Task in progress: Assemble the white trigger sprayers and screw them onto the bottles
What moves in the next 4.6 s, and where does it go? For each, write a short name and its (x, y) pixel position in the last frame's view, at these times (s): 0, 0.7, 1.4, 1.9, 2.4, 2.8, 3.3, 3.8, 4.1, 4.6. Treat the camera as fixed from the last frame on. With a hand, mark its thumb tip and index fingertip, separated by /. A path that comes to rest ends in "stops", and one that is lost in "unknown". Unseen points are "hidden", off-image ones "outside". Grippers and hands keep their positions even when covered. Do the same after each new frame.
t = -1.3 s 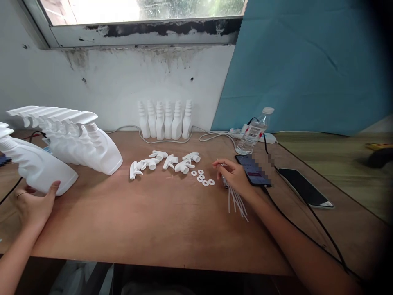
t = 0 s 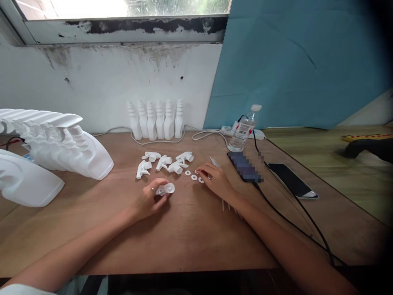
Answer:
white trigger sprayer head: (165, 189) (176, 189) (176, 188) (179, 189) stops
thin white dip tube: hidden hidden hidden hidden (224, 182) (228, 151) (206, 163) (223, 165) (219, 168) (195, 165)
small white ring gasket: (198, 172) (181, 185) (179, 186) hidden hidden hidden hidden hidden hidden hidden
left hand: (166, 195)/(168, 184) (179, 194)/(181, 188) (179, 195)/(179, 184) stops
right hand: (198, 172)/(195, 174) (187, 191)/(180, 189) (184, 194)/(174, 184) (196, 178)/(188, 174) (223, 176)/(227, 181) (219, 162)/(223, 161) (199, 173)/(202, 173) (195, 177)/(196, 176) (188, 180)/(185, 182) (179, 182)/(185, 189)

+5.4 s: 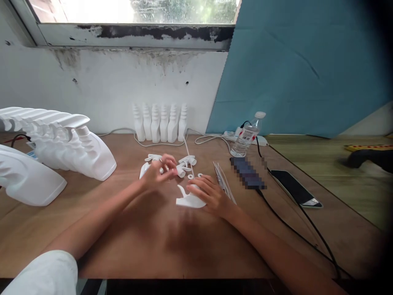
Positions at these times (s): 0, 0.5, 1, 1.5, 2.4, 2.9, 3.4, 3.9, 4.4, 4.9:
white trigger sprayer head: (191, 199) (202, 195) (209, 224) (206, 220) (230, 191) (207, 129) (192, 136) (188, 141) stops
white plastic bottle: (139, 125) (139, 124) (149, 139) (151, 143) (151, 144) (187, 174) (183, 178) stops
thin white dip tube: (189, 156) (193, 155) (182, 160) (181, 166) (191, 169) hidden hidden hidden hidden hidden
left hand: (176, 171)/(173, 163) (143, 134)/(138, 130) (139, 150)/(138, 138) (139, 150)/(141, 139) (141, 151)/(144, 140) (173, 187)/(173, 172) (182, 146)/(179, 121) (187, 142)/(186, 133) (188, 141)/(189, 133) (189, 142)/(190, 134)
right hand: (196, 196)/(185, 189) (201, 194)/(196, 182) (207, 215)/(199, 202) (202, 219)/(200, 198) (215, 193)/(219, 176) (206, 139)/(202, 135) (193, 148)/(188, 144) (186, 157)/(184, 148) (185, 155)/(182, 150) (187, 155)/(183, 151)

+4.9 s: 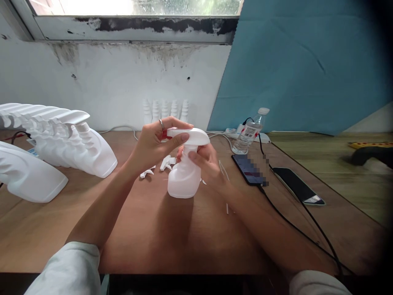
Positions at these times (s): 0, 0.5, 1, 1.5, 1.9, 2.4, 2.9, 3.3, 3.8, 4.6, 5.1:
white trigger sprayer head: (192, 138) (193, 138) (192, 138) (195, 139) (194, 140) (100, 153) outside outside outside hidden hidden
white trigger sprayer head: (147, 173) (147, 173) (147, 173) (147, 173) (147, 173) (147, 173) (147, 173) (147, 173) (153, 167) (192, 195) (190, 196)
white plastic bottle: (184, 177) (185, 178) (185, 177) (187, 179) (188, 181) (129, 191) (42, 180) (47, 179) stops
small white ring gasket: hidden hidden hidden hidden hidden hidden (199, 179) (199, 179) (199, 179) (193, 175) (191, 193)
left hand: (191, 138)/(192, 130) (192, 138)/(192, 131) (193, 138)/(192, 131) (191, 141)/(192, 125) (179, 189)/(181, 170) (121, 206)/(115, 190) (55, 192)/(31, 180) (59, 192)/(21, 177) (156, 177)/(154, 161) (186, 200)/(191, 187) (183, 199)/(190, 194)
right hand: (189, 152)/(185, 148) (184, 152)/(187, 143) (192, 151)/(186, 148) (183, 155)/(184, 145) (183, 157)/(179, 160) (182, 181)/(176, 159) (217, 164)/(219, 158) (215, 165)/(215, 162) (201, 183)/(197, 177) (195, 193)/(192, 188) (195, 201)/(190, 195)

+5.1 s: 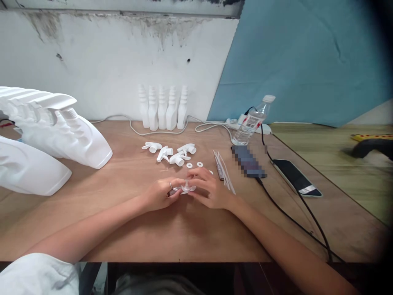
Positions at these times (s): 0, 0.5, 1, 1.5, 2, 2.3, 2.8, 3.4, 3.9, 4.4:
thin white dip tube: hidden hidden hidden (228, 175) (227, 169) (241, 147) (249, 158) (236, 162) (217, 184) (176, 142)
left hand: (180, 190)/(187, 185) (180, 191)/(186, 191) (179, 191)/(187, 189) (175, 194)/(189, 189) (178, 192)/(185, 183) (177, 192)/(184, 182) (179, 191)/(188, 184) (179, 192)/(188, 185) (179, 192)/(186, 187) (180, 186)/(178, 177)
right hand: (191, 192)/(186, 187) (185, 193)/(183, 185) (204, 173)/(196, 169) (224, 163)/(225, 168) (225, 165)/(229, 169) (228, 157)/(229, 159) (224, 166)/(224, 165) (204, 177)/(199, 175) (186, 182)/(191, 189) (189, 195)/(186, 177)

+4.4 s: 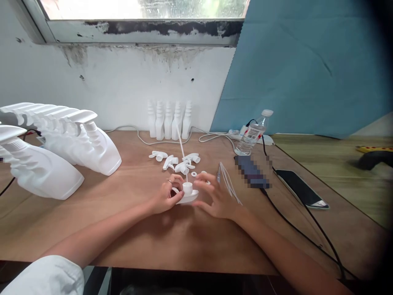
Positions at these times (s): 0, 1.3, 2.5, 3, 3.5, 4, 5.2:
white trigger sprayer head: (186, 195) (198, 194) (305, 129) (344, 86) (348, 85) (333, 86) (190, 138)
white plastic bottle: (152, 121) (153, 118) (156, 150) (157, 153) (159, 154) (160, 155) (186, 177)
thin white dip tube: (182, 152) (203, 150) (212, 145) (225, 133) (229, 135) (228, 136) hidden
left hand: (186, 193)/(183, 185) (157, 133)/(151, 127) (151, 164)/(149, 154) (152, 164)/(151, 154) (152, 164)/(151, 154) (153, 165)/(151, 154) (167, 148)/(175, 131)
right hand: (194, 202)/(192, 184) (202, 196)/(194, 187) (283, 147)/(278, 132) (316, 114)/(290, 109) (322, 115)/(295, 107) (314, 107)/(288, 104) (182, 157)/(184, 149)

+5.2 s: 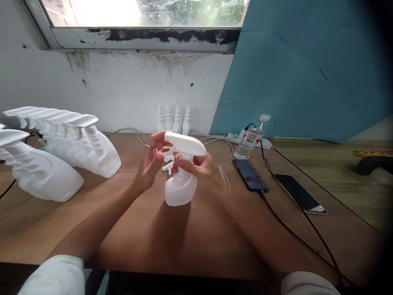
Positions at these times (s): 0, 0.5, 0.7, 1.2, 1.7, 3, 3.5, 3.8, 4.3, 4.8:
white trigger sprayer head: (187, 145) (186, 147) (184, 147) (187, 149) (184, 150) (181, 155) (166, 157) (66, 148) (17, 145) (3, 149)
white plastic bottle: (181, 184) (177, 187) (176, 191) (177, 200) (174, 205) (176, 202) (166, 211) (99, 192) (65, 187) (56, 192)
left hand: (164, 155)/(173, 137) (182, 149)/(184, 142) (181, 150)/(183, 144) (181, 156)/(178, 152) (177, 159)/(171, 156) (175, 212)/(176, 186) unknown
right hand: (179, 163)/(181, 155) (181, 166)/(180, 156) (182, 166)/(179, 154) (177, 173)/(183, 155) (175, 173)/(178, 158) (168, 181)/(166, 170) (166, 193)/(161, 169) (200, 188)/(199, 175) (209, 185)/(210, 179) (210, 184)/(210, 181)

